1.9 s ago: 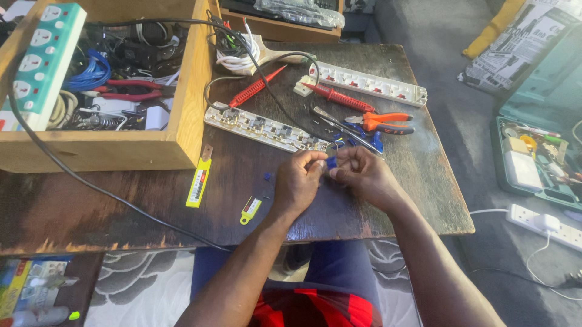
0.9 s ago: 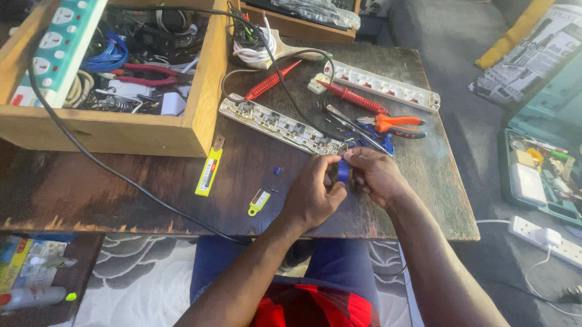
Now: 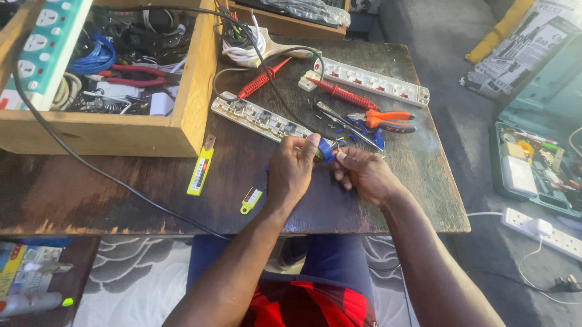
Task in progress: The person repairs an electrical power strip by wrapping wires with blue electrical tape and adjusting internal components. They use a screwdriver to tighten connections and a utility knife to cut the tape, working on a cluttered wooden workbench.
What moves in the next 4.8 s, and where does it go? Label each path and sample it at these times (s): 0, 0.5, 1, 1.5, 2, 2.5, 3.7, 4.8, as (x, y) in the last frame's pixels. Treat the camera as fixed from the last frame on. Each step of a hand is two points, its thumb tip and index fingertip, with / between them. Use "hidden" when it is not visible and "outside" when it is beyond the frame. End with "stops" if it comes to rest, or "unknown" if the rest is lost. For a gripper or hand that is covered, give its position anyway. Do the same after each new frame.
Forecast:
left hand: (316, 137)/(306, 147) (325, 158)/(319, 152) (327, 159)/(322, 156) (330, 161)/(327, 150) (326, 157)/(325, 150) (325, 154)/(327, 145) (331, 161)/(324, 152) (332, 154)/(321, 158)
right hand: (340, 153)/(332, 159) (343, 156)/(338, 156) (348, 152)/(340, 154) (345, 156)/(337, 149) (339, 161)/(341, 149) (340, 161)/(344, 150) (345, 152)/(341, 139) (341, 140)/(345, 136)

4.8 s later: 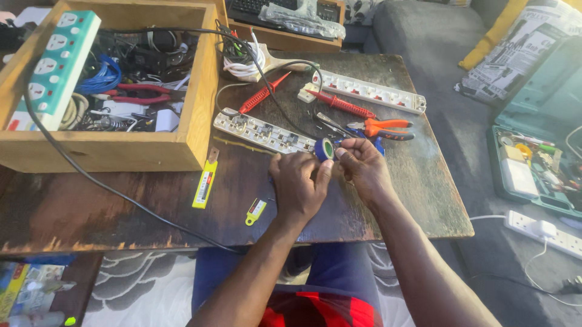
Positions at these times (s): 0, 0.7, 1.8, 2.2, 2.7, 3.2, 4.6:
blue electrical tape roll: (324, 150) (323, 151) (323, 154) (325, 155) (330, 169) (335, 175) (330, 150)
left hand: (331, 164)/(321, 169) (329, 164)/(322, 162) (329, 171)/(322, 155) (327, 167)/(319, 159) (323, 166)/(325, 151) (330, 173)/(330, 163) (328, 171)/(322, 168)
right hand: (340, 150)/(344, 146) (341, 154)/(345, 150) (333, 168)/(339, 153) (332, 167)/(343, 150) (339, 176)/(337, 148) (344, 183)/(343, 147) (348, 143)/(343, 138)

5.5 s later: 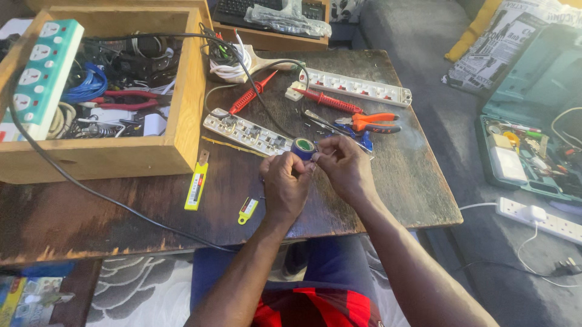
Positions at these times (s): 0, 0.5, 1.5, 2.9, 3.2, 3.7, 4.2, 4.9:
blue electrical tape roll: (303, 149) (308, 148) (310, 159) (312, 165) (315, 164) (323, 178) stops
loose utility knife blade: (366, 160) (366, 160) (366, 160) (366, 160) (366, 160) (366, 160) (366, 160) (363, 182)
left hand: (315, 166)/(301, 171) (311, 169)/(304, 160) (301, 157)/(309, 146) (312, 173)/(310, 158) (312, 164)/(309, 161) (307, 160)/(302, 157) (308, 169)/(304, 161) (307, 179)/(304, 171)
right hand: (316, 155)/(321, 145) (318, 159)/(315, 162) (321, 161)/(319, 155) (318, 173)/(321, 172) (318, 172)/(321, 168) (317, 189)/(328, 181) (328, 205)/(331, 192) (373, 188)/(373, 171)

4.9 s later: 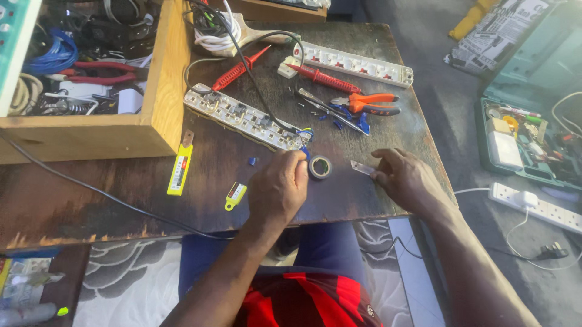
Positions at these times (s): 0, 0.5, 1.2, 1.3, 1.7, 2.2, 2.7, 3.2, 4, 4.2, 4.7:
blue electrical tape roll: (319, 167) (319, 167) (342, 153) (340, 152) (342, 152) (343, 151) (351, 142) stops
loose utility knife blade: (365, 169) (363, 176) (363, 173) (360, 166) (336, 163) (335, 165) (327, 164) (355, 162) (379, 167) stops
left hand: (305, 164)/(302, 156) (315, 160)/(326, 153) (328, 155)/(323, 149) (328, 154)/(324, 149) (331, 151)/(324, 149) (327, 151)/(322, 150) (325, 147)/(321, 147) (325, 154)/(328, 143) (305, 144)/(310, 131) (313, 157)/(309, 147) (312, 154)/(308, 152)
right hand: (375, 175)/(376, 157) (378, 193)/(369, 177) (369, 187)/(369, 185) (359, 184)/(357, 179) (332, 174)/(338, 159) (332, 172)/(337, 156) (325, 179)/(333, 163) (364, 169)/(367, 165) (318, 163)/(327, 152) (321, 160)/(326, 157) (321, 163)/(323, 159)

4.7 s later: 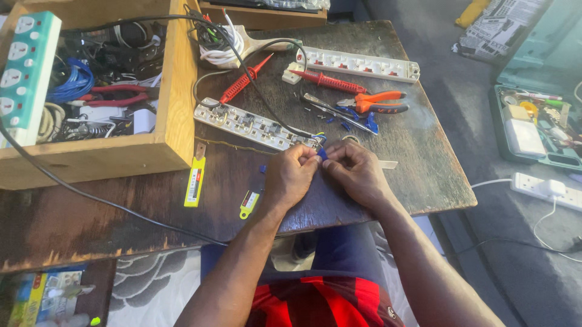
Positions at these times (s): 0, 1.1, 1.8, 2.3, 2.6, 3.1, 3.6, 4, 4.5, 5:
opened white power strip with exposed wiring: (255, 127) (255, 127) (255, 127) (255, 127) (255, 127) (255, 127) (255, 127) (255, 127) (263, 134) (278, 134)
thin brass contact strip: (241, 148) (239, 146) (243, 141) (243, 141) (245, 141) (245, 141) (245, 141) (244, 141) (274, 151) (274, 151)
left hand: (318, 158)/(314, 156) (320, 157)/(312, 154) (304, 153)/(291, 139) (313, 156)/(308, 149) (310, 148)/(309, 149) (312, 152)/(313, 158) (312, 150)/(307, 154) (305, 152)/(308, 147) (250, 141)/(257, 116) (252, 148)/(260, 113)
right hand: (328, 165)/(330, 162) (325, 146)/(320, 150) (319, 146)/(317, 153) (318, 146)/(316, 151) (320, 143)/(318, 150) (318, 143)/(312, 148) (317, 145)/(310, 148) (321, 151)/(319, 151) (320, 168)/(336, 128) (344, 155)/(355, 97)

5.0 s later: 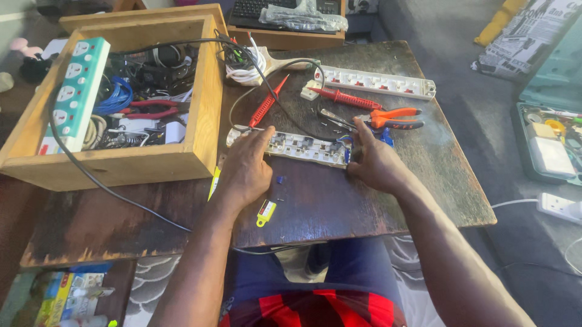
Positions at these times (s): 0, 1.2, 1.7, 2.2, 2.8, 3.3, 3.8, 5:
opened white power strip with exposed wiring: (287, 146) (278, 158) (276, 157) (273, 160) (271, 166) (269, 171) (269, 175) (266, 176)
thin brass contact strip: (286, 159) (304, 166) (304, 159) (303, 157) (301, 158) (300, 158) (300, 158) (293, 168)
left hand: (262, 159)/(270, 126) (300, 175)/(299, 162) (301, 162)/(299, 160) (297, 164)/(295, 161) (298, 162)/(294, 161) (298, 162)/(295, 159) (298, 164)/(295, 161) (296, 173)/(292, 169)
right hand: (350, 167)/(361, 113) (346, 173)/(351, 165) (347, 163)/(351, 160) (343, 158)/(348, 152) (340, 152)/(344, 148) (338, 153)/(340, 148) (335, 149)/(339, 144) (330, 162)/(336, 157)

